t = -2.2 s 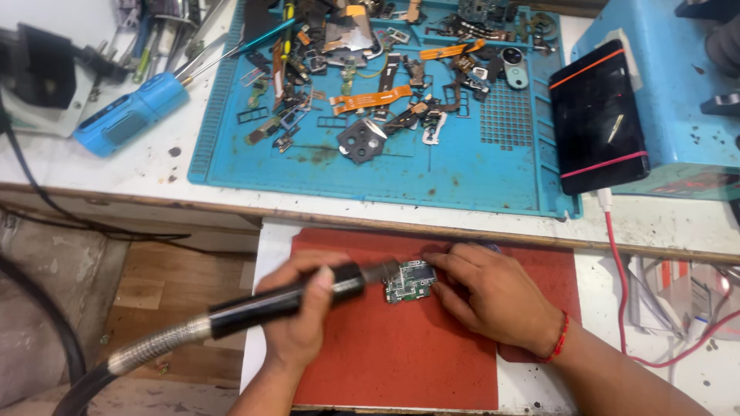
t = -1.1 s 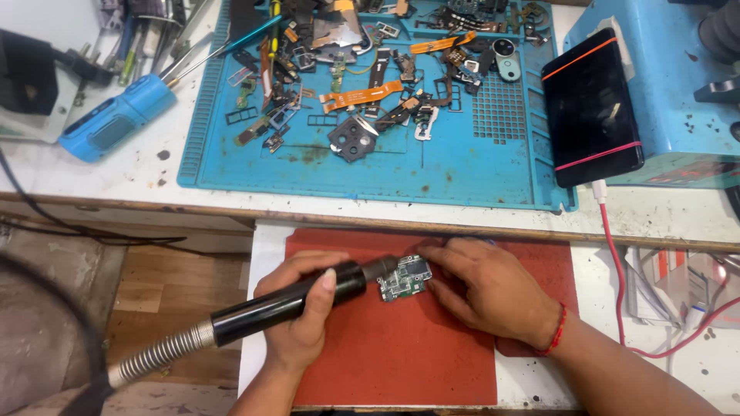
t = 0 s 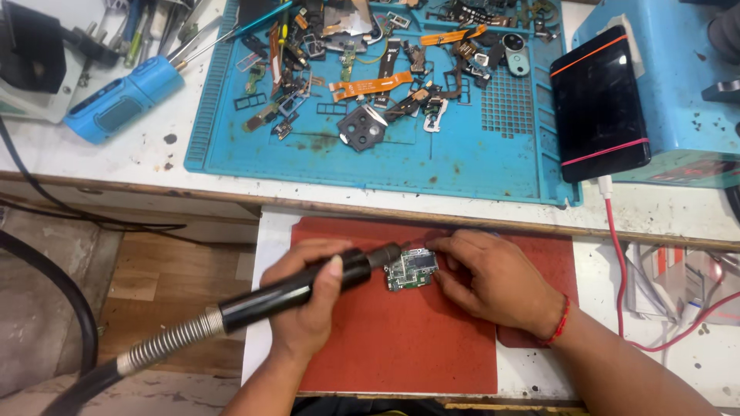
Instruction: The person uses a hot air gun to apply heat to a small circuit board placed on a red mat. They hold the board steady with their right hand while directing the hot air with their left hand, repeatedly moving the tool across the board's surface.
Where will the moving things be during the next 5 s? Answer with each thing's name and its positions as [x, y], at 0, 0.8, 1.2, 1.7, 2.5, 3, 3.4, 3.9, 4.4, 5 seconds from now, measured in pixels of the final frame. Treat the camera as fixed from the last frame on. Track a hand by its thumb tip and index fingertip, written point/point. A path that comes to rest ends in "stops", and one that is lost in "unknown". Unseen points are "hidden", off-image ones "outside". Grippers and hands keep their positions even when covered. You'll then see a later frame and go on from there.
black hot air gun: [287, 295] [298, 309] [280, 301] [291, 301] [275, 344] [267, 331] [280, 335] [262, 330] [274, 332] [284, 339]
left hand: [336, 262]/[341, 249] [357, 286]/[361, 270] [331, 267]/[340, 253] [347, 280]/[356, 271] [318, 301]/[322, 285] [309, 289]/[314, 275] [327, 300]/[331, 286] [303, 287]/[307, 270] [324, 290]/[328, 276] [334, 298]/[329, 276]
right hand: [442, 276]/[429, 247] [441, 271]/[430, 243] [443, 273]/[428, 242] [440, 278]/[429, 248] [428, 283]/[420, 251] [430, 287]/[419, 253] [427, 284]/[414, 251] [424, 286]/[411, 251] [428, 281]/[415, 250] [429, 279]/[415, 245]

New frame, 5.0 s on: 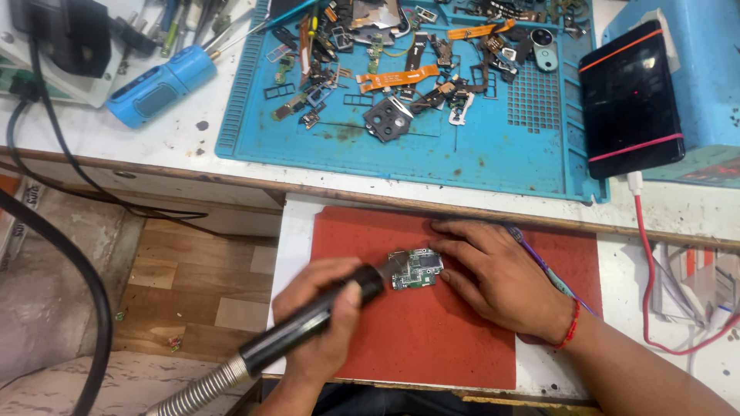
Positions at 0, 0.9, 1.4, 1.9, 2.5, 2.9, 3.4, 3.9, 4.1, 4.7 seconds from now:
black hot air gun: [303, 326] [311, 330] [300, 326] [297, 329] [311, 325] [302, 319] [307, 323] [315, 323] [300, 323] [274, 341]
left hand: [353, 289]/[348, 268] [369, 306]/[365, 285] [352, 294]/[354, 274] [348, 295]/[350, 274] [368, 306]/[368, 280] [356, 288]/[353, 265] [364, 296]/[364, 275] [370, 303]/[366, 276] [355, 291]/[354, 272] [329, 314]/[328, 287]
right hand: [445, 276]/[433, 241] [447, 272]/[428, 240] [447, 273]/[428, 241] [445, 276]/[430, 244] [449, 275]/[431, 238] [448, 274]/[433, 236] [448, 278]/[433, 239] [447, 276]/[433, 240] [449, 276]/[439, 238] [454, 292]/[426, 253]

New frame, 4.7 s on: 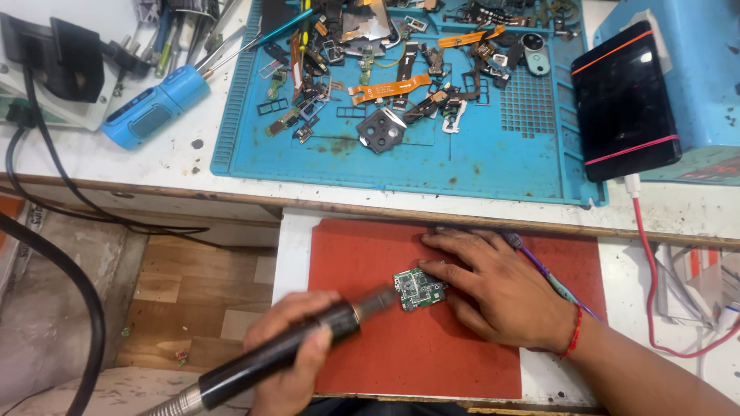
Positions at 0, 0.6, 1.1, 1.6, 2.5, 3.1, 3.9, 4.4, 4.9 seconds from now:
black hot air gun: [273, 357] [303, 360] [297, 368] [283, 350] [300, 362] [297, 362] [317, 369] [320, 369] [313, 347]
left hand: [328, 328]/[326, 301] [365, 340]/[361, 311] [353, 345]/[352, 314] [328, 314]/[324, 291] [359, 335]/[349, 305] [359, 341]/[355, 307] [382, 352]/[370, 312] [386, 352]/[374, 313] [372, 323]/[358, 290]
right hand: [455, 302]/[425, 264] [447, 306]/[427, 260] [444, 305]/[429, 255] [456, 291]/[434, 253] [440, 295]/[430, 258] [442, 296]/[430, 259] [445, 288]/[435, 255] stops

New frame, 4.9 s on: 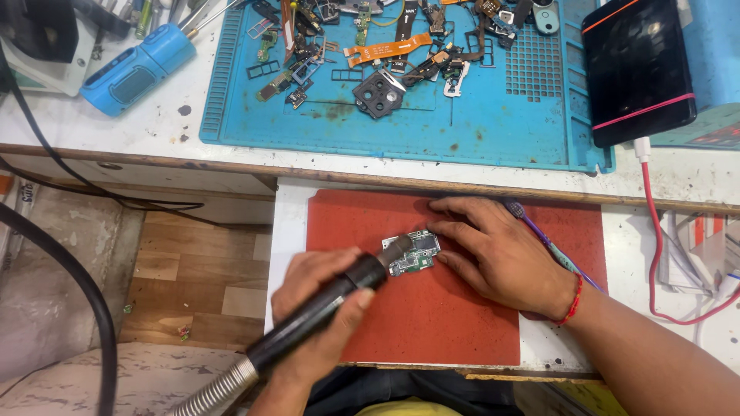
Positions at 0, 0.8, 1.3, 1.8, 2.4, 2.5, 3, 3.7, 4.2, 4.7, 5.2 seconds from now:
black hot air gun: [310, 318] [309, 336] [302, 329] [292, 322] [301, 334] [286, 324] [293, 322] [297, 338] [303, 333] [303, 326] [303, 320]
left hand: [370, 292]/[355, 261] [373, 319]/[363, 279] [359, 301]/[350, 271] [338, 291]/[330, 263] [363, 315]/[354, 283] [336, 289]/[330, 266] [346, 291]/[336, 267] [365, 313]/[355, 280] [364, 307]/[350, 271] [361, 293]/[343, 262] [359, 286]/[345, 258]
right hand: [443, 259]/[432, 225] [444, 253]/[434, 220] [446, 251]/[433, 209] [441, 267]/[426, 217] [446, 267]/[426, 220] [446, 267]/[424, 220] [445, 265]/[429, 215] [448, 260]/[431, 222] stops

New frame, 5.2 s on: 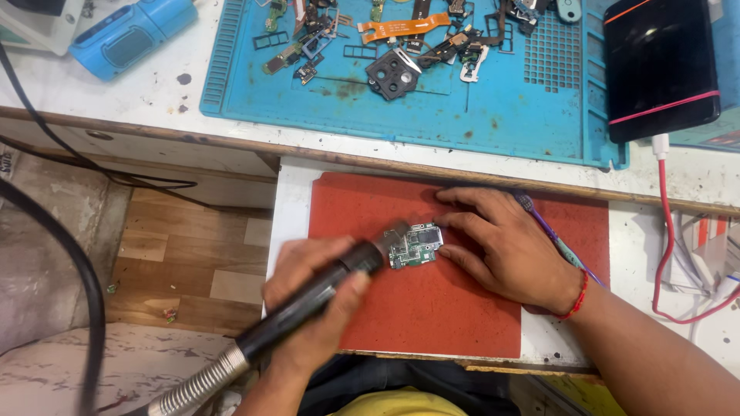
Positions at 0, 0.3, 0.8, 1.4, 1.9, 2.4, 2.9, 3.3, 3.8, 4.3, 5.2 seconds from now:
black hot air gun: [303, 305] [297, 299] [304, 309] [309, 314] [306, 305] [307, 311] [306, 314] [304, 320] [295, 314] [287, 312] [279, 325]
left hand: [362, 273]/[348, 245] [355, 269]/[341, 243] [368, 289]/[357, 258] [373, 289]/[358, 257] [368, 280]/[352, 249] [368, 281]/[349, 251] [370, 293]/[357, 262] [366, 289]/[351, 260] [349, 285]/[338, 260] [338, 277]/[330, 253] [340, 304]/[338, 275]
right hand: [445, 253]/[438, 217] [447, 253]/[437, 217] [445, 255]/[436, 219] [445, 253]/[435, 217] [447, 252]/[439, 217] [446, 252]/[438, 218] [445, 252]/[438, 218] [447, 251]/[438, 216] [449, 250]/[440, 215] [451, 249]/[444, 215] [435, 267]/[427, 220]

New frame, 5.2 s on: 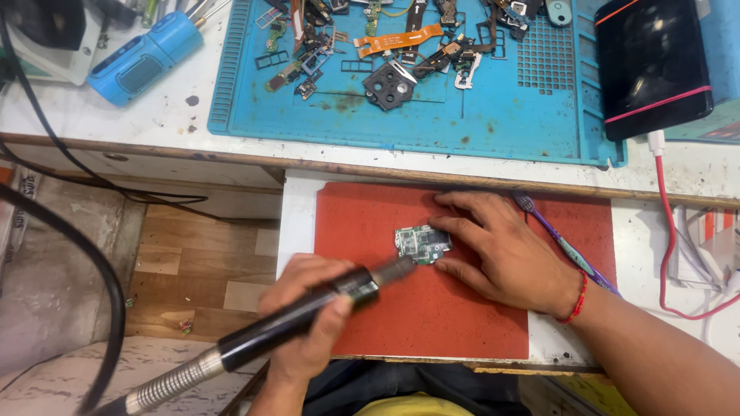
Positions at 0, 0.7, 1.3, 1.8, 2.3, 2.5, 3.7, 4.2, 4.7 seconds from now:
black hot air gun: [291, 322] [300, 322] [296, 312] [298, 314] [310, 326] [309, 326] [292, 309] [303, 307] [316, 312]
left hand: [348, 301]/[347, 275] [360, 301]/[354, 272] [352, 286]/[345, 260] [353, 285]/[344, 263] [369, 304]/[358, 269] [365, 304]/[357, 269] [350, 280]/[340, 254] [360, 278]/[345, 251] [379, 293]/[366, 263]
right hand: [442, 266]/[433, 220] [448, 268]/[434, 221] [450, 264]/[437, 220] [448, 268]/[434, 224] [449, 260]/[438, 215] [454, 262]/[438, 220] [449, 251]/[443, 217] [450, 255]/[440, 221] [449, 257]/[436, 218]

